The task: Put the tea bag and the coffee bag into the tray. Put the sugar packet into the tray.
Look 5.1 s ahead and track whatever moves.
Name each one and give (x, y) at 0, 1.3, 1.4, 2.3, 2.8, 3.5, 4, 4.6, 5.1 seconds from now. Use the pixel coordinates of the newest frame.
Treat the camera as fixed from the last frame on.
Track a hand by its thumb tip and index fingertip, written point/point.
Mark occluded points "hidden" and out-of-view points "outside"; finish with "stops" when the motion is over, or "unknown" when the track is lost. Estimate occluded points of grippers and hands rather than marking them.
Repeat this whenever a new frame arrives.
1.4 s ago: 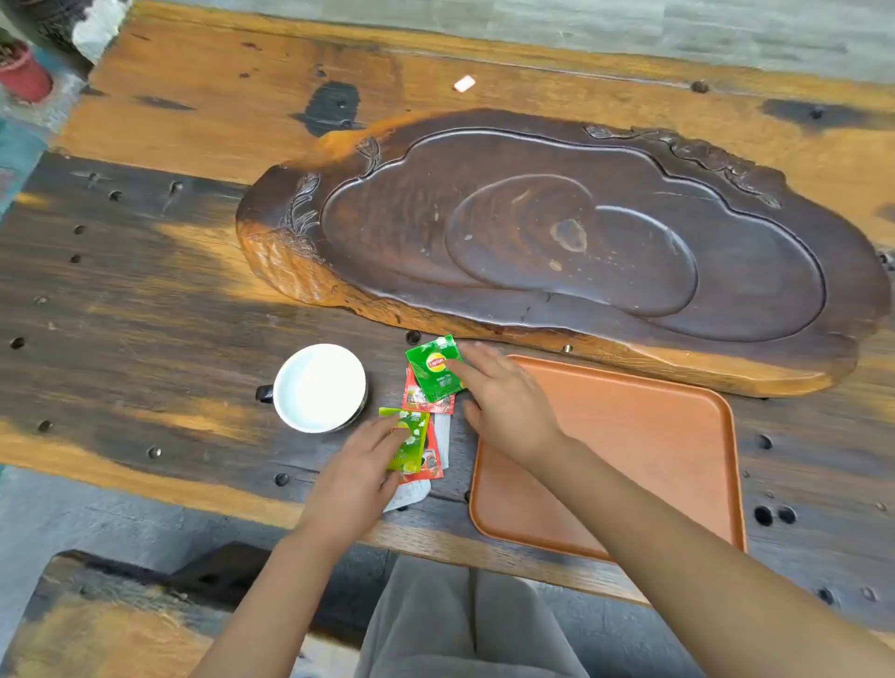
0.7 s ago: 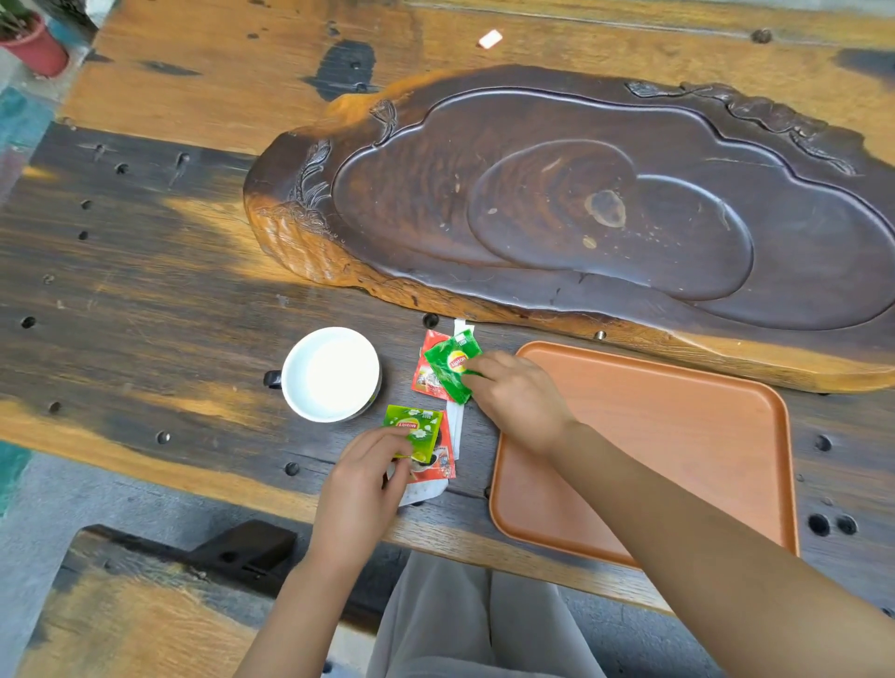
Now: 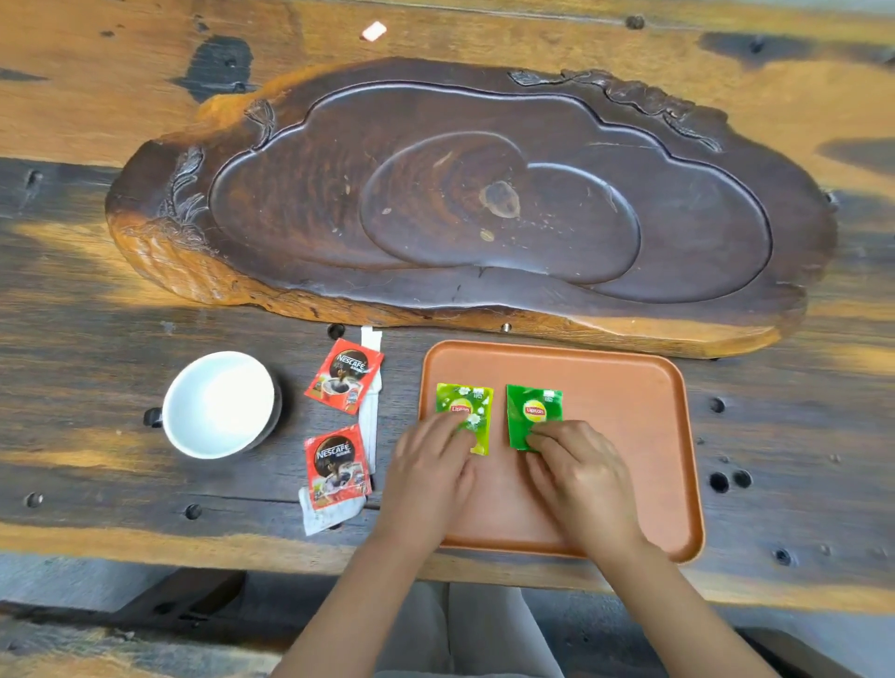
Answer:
light green Lipton tea bag: (463, 417) (466, 378) stops
dark green Lipton tea bag: (534, 417) (525, 380) stops
red Nescafe coffee bag: (337, 466) (337, 466) (337, 466) (321, 445) (461, 465) (460, 453) (463, 447) stops
red Nescafe coffee bag: (344, 375) (344, 375) (344, 375) (372, 360) (525, 467) (524, 460) (528, 452) stops
brown and white sugar packet: (330, 513) (330, 513) (330, 513) (330, 513) (330, 513) (330, 513) (330, 513) (333, 498) (331, 489)
left hand: (466, 459)/(468, 446) (432, 450)/(436, 406) (388, 470)/(385, 425) (324, 470)/(335, 449) (462, 492)/(473, 470) (468, 498)/(478, 468) (476, 492)/(482, 460) (335, 546)/(329, 502) (312, 493)/(326, 485)
right hand: (537, 447)/(535, 439) (502, 410)/(499, 388) (464, 409)/(462, 384) (395, 374)/(386, 370) (543, 495)/(532, 492) (527, 485)/(521, 458) (530, 479)/(526, 450) (385, 419)/(371, 389) (382, 393)/(375, 390)

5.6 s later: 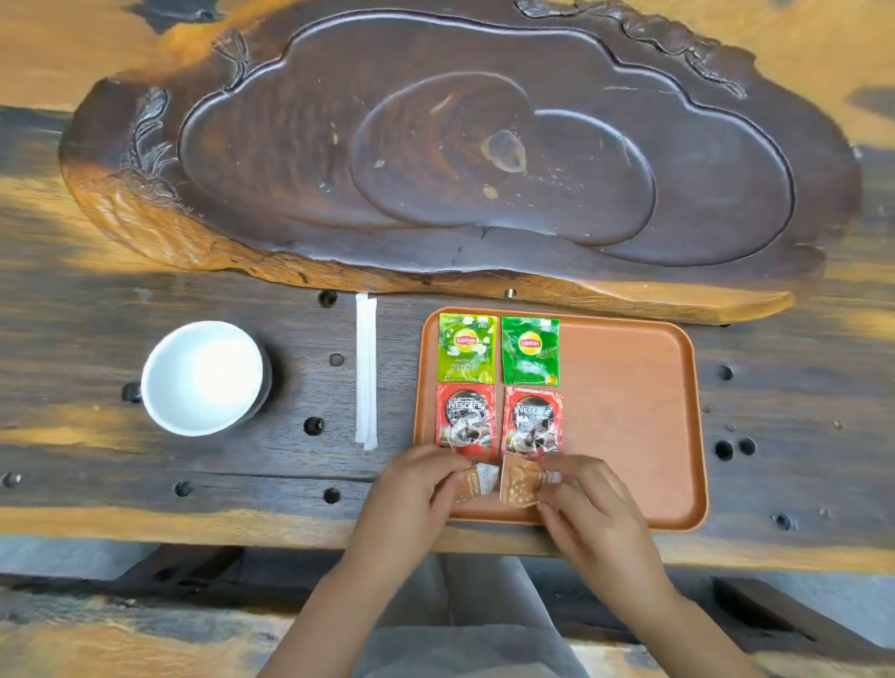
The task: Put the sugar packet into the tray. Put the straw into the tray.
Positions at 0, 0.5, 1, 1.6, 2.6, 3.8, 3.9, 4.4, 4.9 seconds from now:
brown and white sugar packet: (527, 479) (535, 496) (538, 492) (549, 491) stops
white paper-wrapped straw: (362, 369) (362, 369) (362, 369) (362, 369) (362, 364) (339, 364) (356, 361) (598, 405) (614, 415)
white paper-wrapped straw: (372, 373) (372, 373) (372, 373) (372, 373) (374, 371) (378, 379) (410, 382) (629, 421) (653, 419)
left hand: (459, 474)/(477, 465) (457, 488)/(473, 468) (478, 541)/(486, 502) (444, 520)/(452, 480) (353, 419)/(343, 410) (338, 421)/(340, 413) (356, 420)/(358, 412) (576, 456)/(603, 459) (605, 475)/(603, 497)
right hand: (547, 489)/(545, 492) (552, 515)/(547, 507) (545, 530)/(532, 497) (528, 508)/(515, 483) (378, 369)/(386, 358) (377, 379)/(386, 400) (409, 385)/(409, 392) (632, 428)/(623, 425) (661, 425)/(658, 413)

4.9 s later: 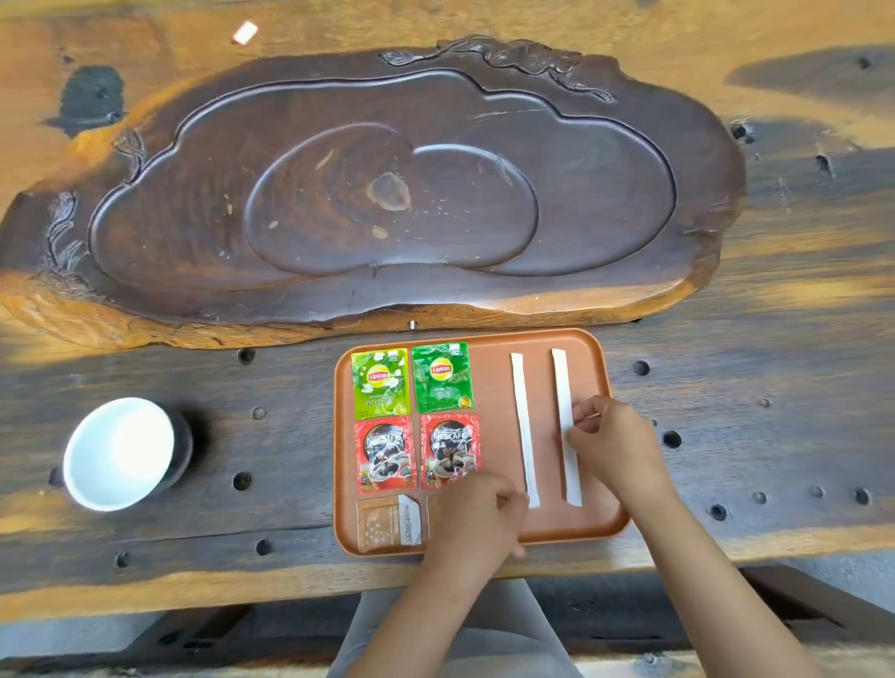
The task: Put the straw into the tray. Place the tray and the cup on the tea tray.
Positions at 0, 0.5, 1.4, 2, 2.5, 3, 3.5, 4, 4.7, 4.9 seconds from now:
white paper-wrapped straw: (524, 429) (523, 429) (513, 438) (414, 182) stops
white paper-wrapped straw: (566, 426) (571, 427) (561, 436) (461, 182) stops
orange plastic tray: (478, 440) (478, 440) (478, 440) (478, 440) (477, 445) (439, 390) (359, 186) (376, 179) stops
left hand: (514, 492)/(518, 514) (535, 480)/(530, 397) (523, 503)/(518, 417) (358, 475)/(337, 434) (322, 481)/(347, 452) (244, 435)/(268, 393) (189, 216)/(210, 184) (233, 209)/(258, 188) (240, 210)/(252, 188) (240, 212)/(249, 199)
right hand: (576, 431)/(569, 420) (595, 424)/(604, 412) (562, 468)/(561, 412) (600, 444)/(618, 396) (626, 446)/(602, 405) (634, 381)/(595, 329) (533, 173)/(510, 136) (516, 162)/(500, 136) (518, 172)/(499, 141) (513, 173)/(515, 141)

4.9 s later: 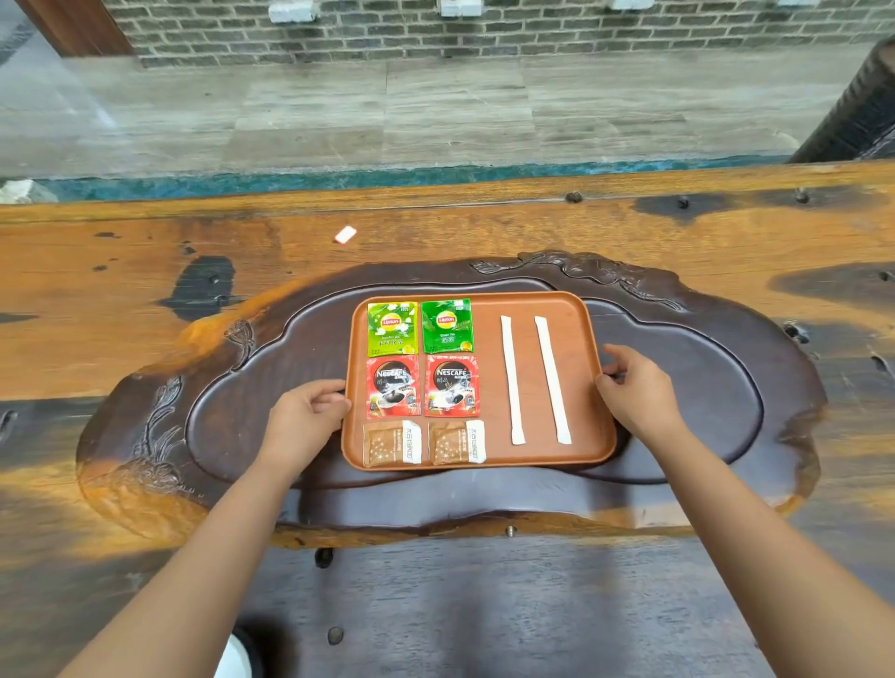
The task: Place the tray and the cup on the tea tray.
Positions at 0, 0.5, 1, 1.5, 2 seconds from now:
cup with white interior: (235, 658) (235, 658) (235, 658) outside (228, 445)
left hand: (342, 403)/(348, 388) (306, 577)/(311, 553) outside outside (160, 455)/(161, 472)
right hand: (607, 377)/(603, 345) (458, 525)/(460, 514) (417, 631)/(415, 578) (416, 662)/(406, 584) (418, 667)/(402, 586)

